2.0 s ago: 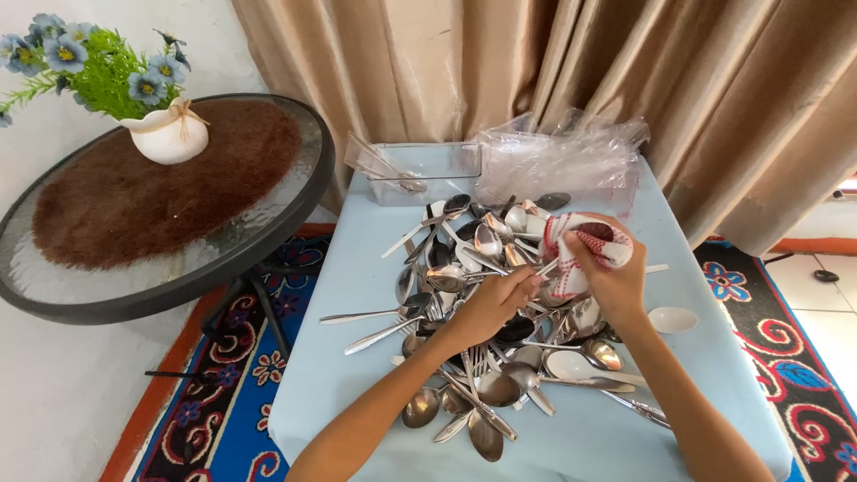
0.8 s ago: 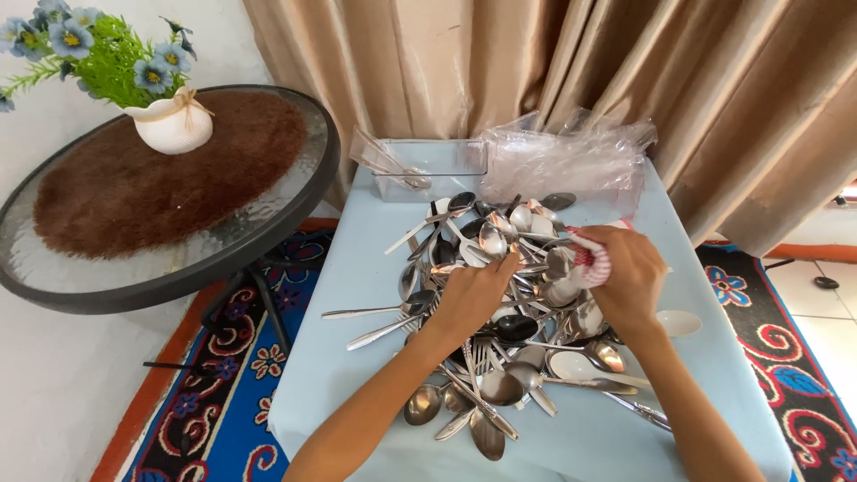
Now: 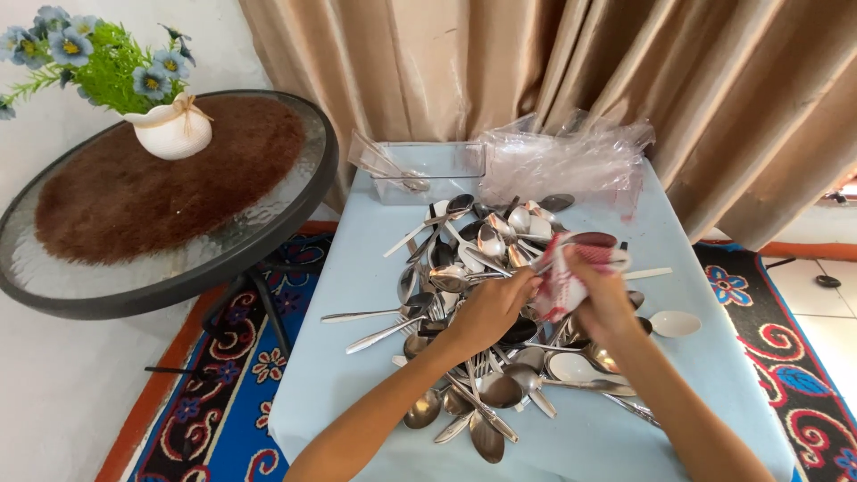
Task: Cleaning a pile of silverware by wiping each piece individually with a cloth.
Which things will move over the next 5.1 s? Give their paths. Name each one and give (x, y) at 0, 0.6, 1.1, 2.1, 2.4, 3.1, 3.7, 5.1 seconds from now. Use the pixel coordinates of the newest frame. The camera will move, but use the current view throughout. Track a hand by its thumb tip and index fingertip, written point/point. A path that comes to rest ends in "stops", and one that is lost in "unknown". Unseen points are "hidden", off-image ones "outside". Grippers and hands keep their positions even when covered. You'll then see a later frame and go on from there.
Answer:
red and white checkered cloth: (568, 276) (609, 259) (620, 259) (549, 299) (549, 306) (560, 307) (506, 249) (509, 237)
metal spoon: (549, 265) (538, 269) (544, 268) (536, 264) (540, 260) (570, 254) (547, 258) (535, 279)
left hand: (530, 287)/(537, 284) (522, 278)/(515, 283) (525, 280)/(520, 285) (535, 277)/(532, 298) (534, 279)/(530, 287) (537, 278)/(526, 300) (491, 245)/(484, 227) (514, 252)/(511, 238)
right hand: (559, 250)/(567, 247) (597, 232)/(595, 236) (589, 239)/(591, 234) (538, 256)/(538, 258) (557, 252)/(547, 252) (575, 236)/(548, 248) (546, 265)/(537, 280) (529, 289)/(513, 282)

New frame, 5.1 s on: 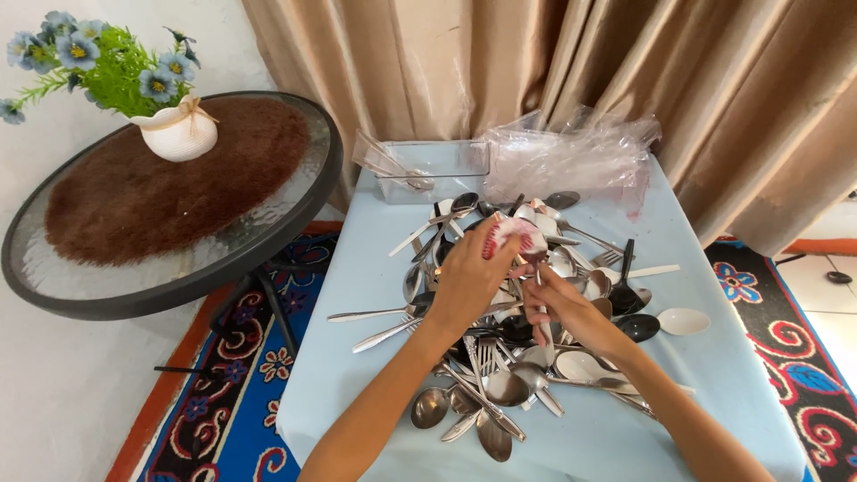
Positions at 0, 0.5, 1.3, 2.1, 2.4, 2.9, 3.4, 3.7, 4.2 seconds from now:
red and white checkered cloth: (512, 237) (529, 248) (507, 239) (494, 243) (474, 236) (484, 235) (535, 264) (521, 270) (510, 242)
metal spoon: (538, 278) (546, 268) (530, 273) (535, 262) (535, 255) (546, 267) (561, 252) (568, 266) (524, 263)
left hand: (516, 251)/(513, 237) (527, 264)/(540, 249) (508, 248)/(515, 241) (512, 251)/(511, 224) (491, 243)/(486, 217) (472, 223)/(474, 204) (527, 265)/(499, 222) (500, 247)/(510, 218) (493, 249)/(494, 240)
right hand: (532, 289)/(516, 281) (533, 283)/(533, 282) (526, 286)/(518, 292) (540, 267)/(547, 271) (546, 262)/(552, 266) (543, 277)/(552, 283) (552, 263)/(565, 275) (562, 270)/(551, 268) (528, 279)/(527, 306)

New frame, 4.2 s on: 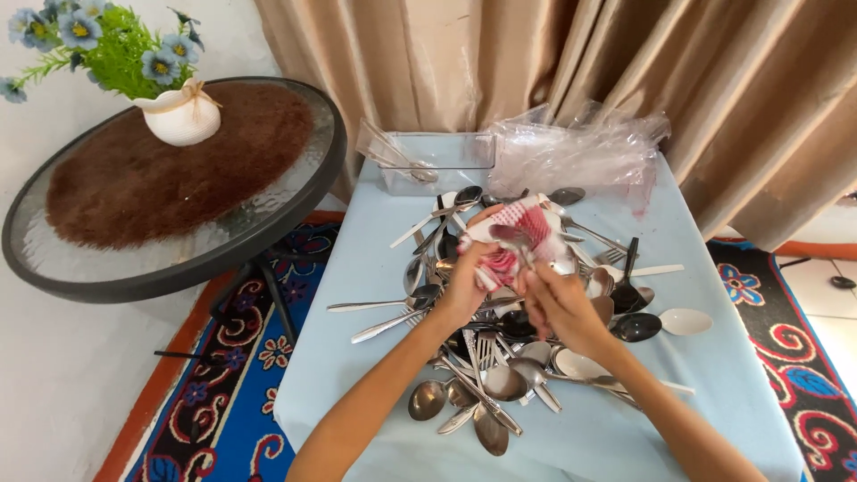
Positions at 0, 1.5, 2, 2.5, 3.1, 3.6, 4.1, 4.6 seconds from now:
red and white checkered cloth: (514, 237) (492, 247) (500, 253) (497, 262) (475, 234) (488, 249) (468, 233) (515, 292)
metal spoon: (528, 258) (531, 264) (534, 271) (528, 268) (515, 268) (532, 275) (551, 237) (514, 265)
left hand: (496, 243)/(498, 235) (499, 256)/(504, 236) (513, 254)/(522, 248) (512, 246)/(494, 238) (494, 239)/(479, 219) (511, 257)/(519, 254) (492, 227)/(472, 210) (539, 257)/(539, 245)
right hand: (531, 275)/(529, 302) (555, 262)/(564, 261) (548, 268)/(552, 272) (529, 279)/(531, 304) (540, 273)/(549, 285) (544, 272)/(551, 280) (561, 256)/(551, 280) (521, 286)/(527, 313)

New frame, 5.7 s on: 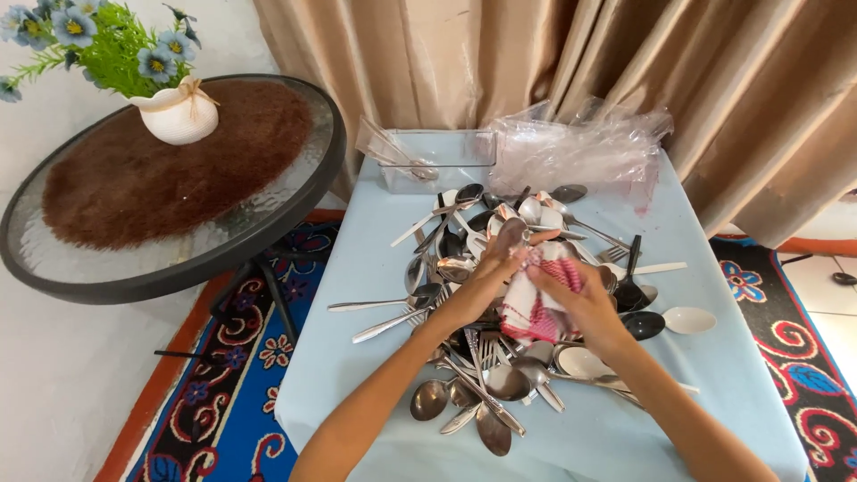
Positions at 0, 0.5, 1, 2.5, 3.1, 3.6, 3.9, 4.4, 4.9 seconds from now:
red and white checkered cloth: (540, 293) (538, 293) (540, 298) (590, 252) (613, 243) (627, 244) (596, 262) (625, 247) (647, 239)
metal spoon: (509, 250) (512, 261) (476, 235) (565, 259) (545, 264) (550, 264) (562, 270) (562, 266) (569, 267)
left hand: (527, 249)/(544, 232) (521, 254)/(549, 240) (451, 204)/(495, 205) (544, 281)/(544, 309) (517, 269)/(512, 273) (526, 279)/(520, 279) (547, 293)/(540, 296) (546, 293)/(542, 301) (549, 295)/(548, 305)
right hand: (533, 275)/(530, 285) (530, 278)/(526, 254) (532, 279)/(531, 269) (600, 245)/(592, 239) (585, 245)/(591, 228) (593, 246)/(600, 238) (585, 234)/(589, 234) (599, 232)/(620, 224) (601, 234)/(638, 219)

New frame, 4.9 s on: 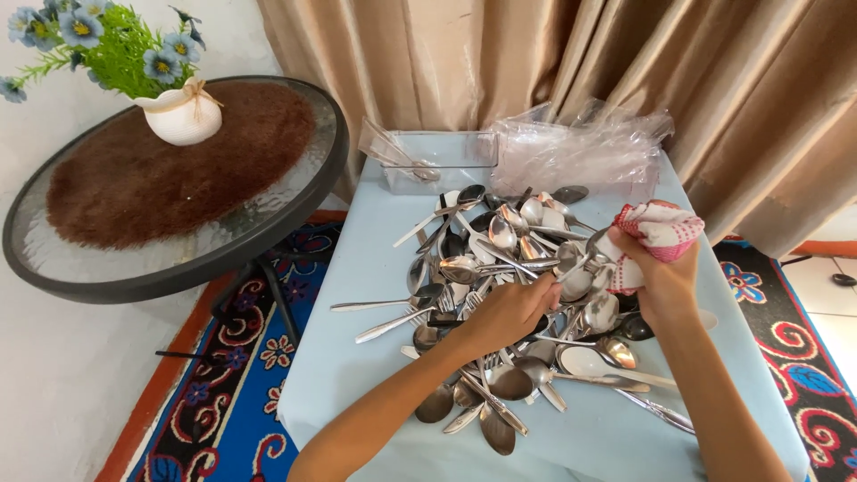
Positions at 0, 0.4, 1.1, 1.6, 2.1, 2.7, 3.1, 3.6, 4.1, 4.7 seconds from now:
red and white checkered cloth: (652, 238) (606, 257) (605, 257) (625, 249) (652, 235) (628, 245) (599, 257) (562, 255) (532, 245) (527, 255)
metal spoon: (574, 266) (569, 268) (567, 268) (571, 265) (573, 264) (570, 266) (566, 264) (533, 238) (485, 218) (479, 228)
left hand: (555, 294)/(553, 304) (551, 291)/(548, 301) (553, 290)/(549, 303) (551, 291)/(549, 303) (552, 293)/(551, 298) (550, 291)/(548, 301) (550, 286)/(547, 299) (535, 258)/(531, 215) (468, 210)/(474, 217) (521, 247)/(521, 225)
right hand: (606, 234)/(643, 218) (580, 238)/(597, 231) (578, 235)/(595, 238) (587, 235)/(611, 231) (615, 224)/(655, 213) (589, 232)/(619, 221) (571, 237)/(584, 231) (550, 273)/(560, 243) (542, 256)/(532, 229) (540, 267)/(531, 242)

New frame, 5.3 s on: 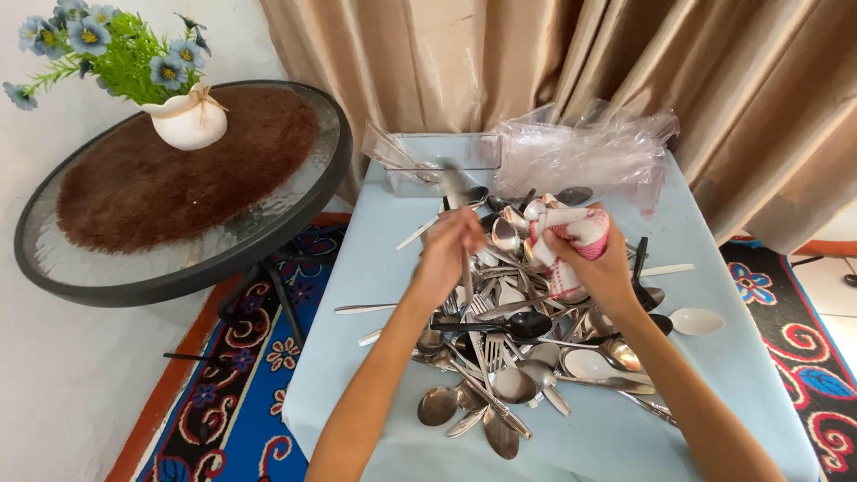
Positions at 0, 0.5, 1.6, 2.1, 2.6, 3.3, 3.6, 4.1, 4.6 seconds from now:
red and white checkered cloth: (569, 244) (545, 243) (485, 223) (514, 239) (522, 239) (485, 214) (513, 232) (498, 230) (456, 210)
metal spoon: (462, 234) (525, 247) (556, 248) (553, 249) (534, 260) (534, 243) (541, 246) (546, 236) (534, 245)
left hand: (464, 217)/(477, 219) (535, 263)/(547, 262) (508, 246)/(471, 194) (516, 258)/(503, 215) (518, 257)/(534, 236) (478, 228)/(491, 215) (511, 246)/(527, 234) (502, 242)/(497, 214) (464, 220)/(447, 186)
right hand: (538, 243)/(561, 225) (534, 251)/(552, 213) (546, 244)/(542, 240) (545, 249)/(528, 241) (531, 276)/(526, 276) (543, 260)/(533, 258) (546, 261)/(541, 257) (555, 237)/(562, 243) (539, 251)/(544, 251)

